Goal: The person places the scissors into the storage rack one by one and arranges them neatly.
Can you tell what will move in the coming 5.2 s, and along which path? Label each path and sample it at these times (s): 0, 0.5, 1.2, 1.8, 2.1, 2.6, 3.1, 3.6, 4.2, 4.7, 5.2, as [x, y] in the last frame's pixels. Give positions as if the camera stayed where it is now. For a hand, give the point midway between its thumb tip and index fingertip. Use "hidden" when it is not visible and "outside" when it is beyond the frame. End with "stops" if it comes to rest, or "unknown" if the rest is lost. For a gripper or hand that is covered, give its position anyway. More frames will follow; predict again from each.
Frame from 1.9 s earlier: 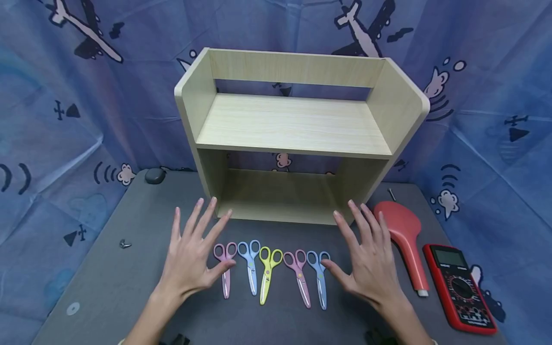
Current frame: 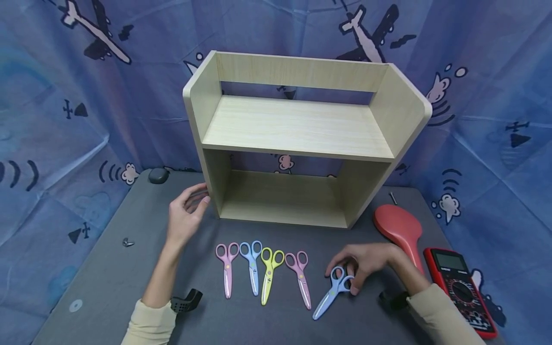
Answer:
blue scissors: [334, 289] [339, 298] [299, 217] [248, 115] [236, 119] [228, 123] stops
right hand: [347, 281] [356, 289] [325, 220] [261, 124] [247, 129] [238, 137] [235, 134] [270, 146] [304, 235] [307, 263] [312, 261]

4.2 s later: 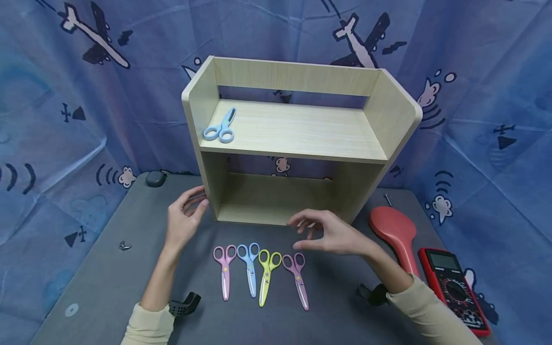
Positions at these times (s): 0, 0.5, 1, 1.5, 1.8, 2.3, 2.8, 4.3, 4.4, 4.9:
pink scissors: [298, 276] [298, 277] [298, 277] [307, 283] [309, 287] [302, 264] [291, 199] [249, 128] stops
right hand: [301, 235] [304, 264] [309, 262] [321, 279] [326, 282] [323, 266] [312, 209] [258, 140] [258, 137] [281, 163]

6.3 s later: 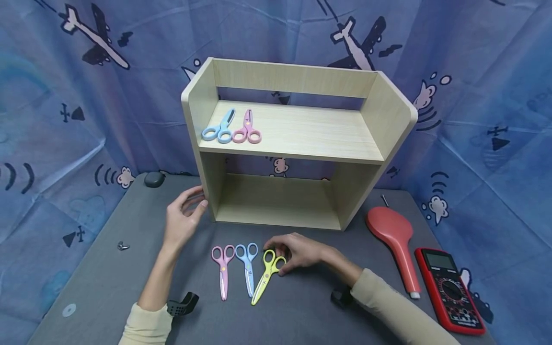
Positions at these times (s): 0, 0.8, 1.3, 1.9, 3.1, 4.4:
yellow scissors: [267, 273] [282, 283] [275, 259] [285, 157] [275, 130] [275, 130]
right hand: [281, 261] [302, 283] [296, 266] [303, 172] [285, 140] [257, 253]

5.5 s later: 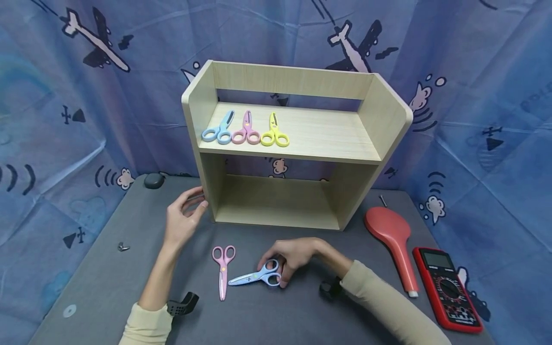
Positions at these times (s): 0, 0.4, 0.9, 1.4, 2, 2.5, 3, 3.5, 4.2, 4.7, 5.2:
blue scissors: [260, 276] [262, 252] [281, 186] [302, 127] [304, 130] stops
pink scissors: [223, 269] [223, 269] [223, 269] [223, 269] [223, 269] [223, 269] [223, 269] [223, 269] [224, 274] [239, 284] [255, 250]
right hand: [279, 277] [281, 261] [299, 202] [312, 140] [311, 139] [312, 141] [285, 184] [241, 248] [238, 258] [259, 286] [272, 261]

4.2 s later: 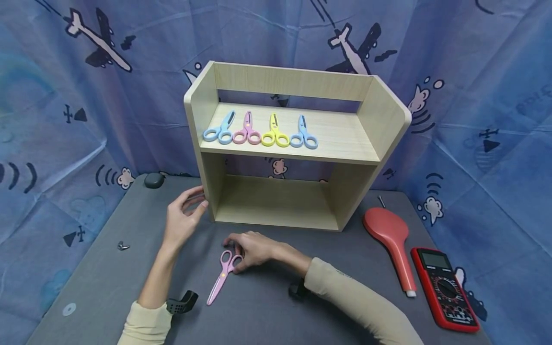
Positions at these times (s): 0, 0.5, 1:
pink scissors: [224, 273] [239, 283] [255, 249]
right hand: [238, 257] [259, 285] [272, 260]

